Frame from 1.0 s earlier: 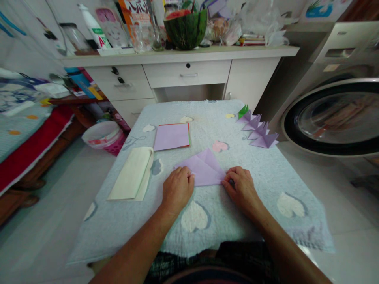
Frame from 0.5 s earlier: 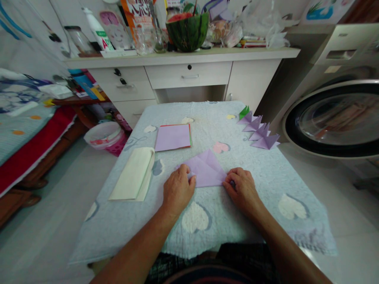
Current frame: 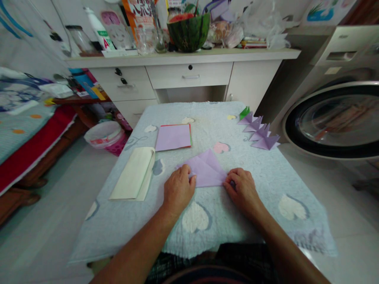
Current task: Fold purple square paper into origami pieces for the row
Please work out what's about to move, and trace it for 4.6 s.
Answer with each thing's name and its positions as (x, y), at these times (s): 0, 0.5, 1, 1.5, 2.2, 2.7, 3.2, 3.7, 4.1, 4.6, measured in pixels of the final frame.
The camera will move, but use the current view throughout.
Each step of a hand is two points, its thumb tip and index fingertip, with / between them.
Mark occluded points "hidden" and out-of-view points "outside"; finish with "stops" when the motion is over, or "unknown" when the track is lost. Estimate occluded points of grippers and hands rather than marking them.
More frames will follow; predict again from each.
left hand: (192, 177)/(190, 175) (197, 181)/(199, 183) (217, 210)/(213, 183) (217, 210)/(213, 185) (220, 214)/(217, 187) (221, 215)/(217, 186) (221, 214)/(216, 185) (218, 213)/(215, 185) stops

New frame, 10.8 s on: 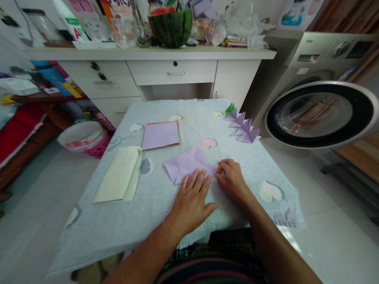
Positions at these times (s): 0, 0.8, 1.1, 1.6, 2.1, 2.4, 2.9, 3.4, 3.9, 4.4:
left hand: (217, 205)/(212, 178) (218, 204)/(212, 178) (217, 205)/(211, 177) (207, 204)/(200, 176) (182, 207)/(186, 183) (175, 207)/(179, 186) (173, 205)/(175, 187) (172, 200)/(175, 183) (163, 188)/(178, 168) (170, 177)/(181, 171)
right hand: (218, 174)/(217, 174) (218, 173)/(217, 169) (222, 186)/(209, 175) (210, 189)/(203, 180) (193, 202)/(188, 181) (194, 203)/(193, 182) (219, 195)/(217, 179) (228, 178)/(224, 181) (193, 178)/(187, 163) (209, 175)/(200, 179)

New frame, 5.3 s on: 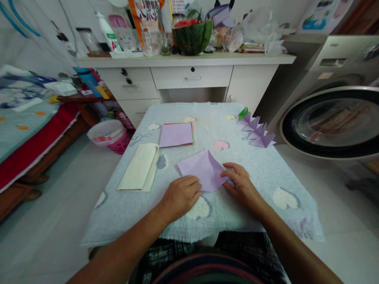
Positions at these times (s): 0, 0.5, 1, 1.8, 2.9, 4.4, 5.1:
left hand: (200, 192)/(201, 191) (198, 184)/(198, 185) (197, 176)/(195, 179) (193, 175)/(191, 178) (192, 174)/(189, 178) (199, 182)/(202, 181) (216, 203)/(213, 180)

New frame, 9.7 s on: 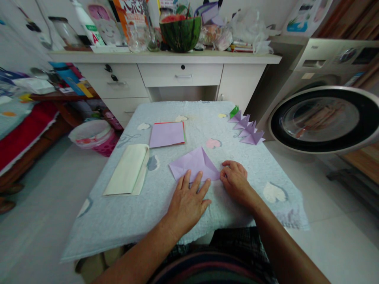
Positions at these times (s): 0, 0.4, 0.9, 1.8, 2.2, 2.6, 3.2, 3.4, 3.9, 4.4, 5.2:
left hand: (209, 200)/(210, 181) (209, 201)/(210, 181) (210, 201)/(212, 182) (216, 204)/(214, 182) stops
right hand: (222, 175)/(220, 178) (223, 175)/(221, 178) (216, 177)/(221, 179) (222, 178)/(220, 178) (220, 175)/(220, 178) (221, 174)/(219, 178) (219, 176)/(220, 179) (217, 178)/(220, 179) (219, 176)/(220, 175) (227, 178)/(221, 173) (225, 177)/(221, 170)

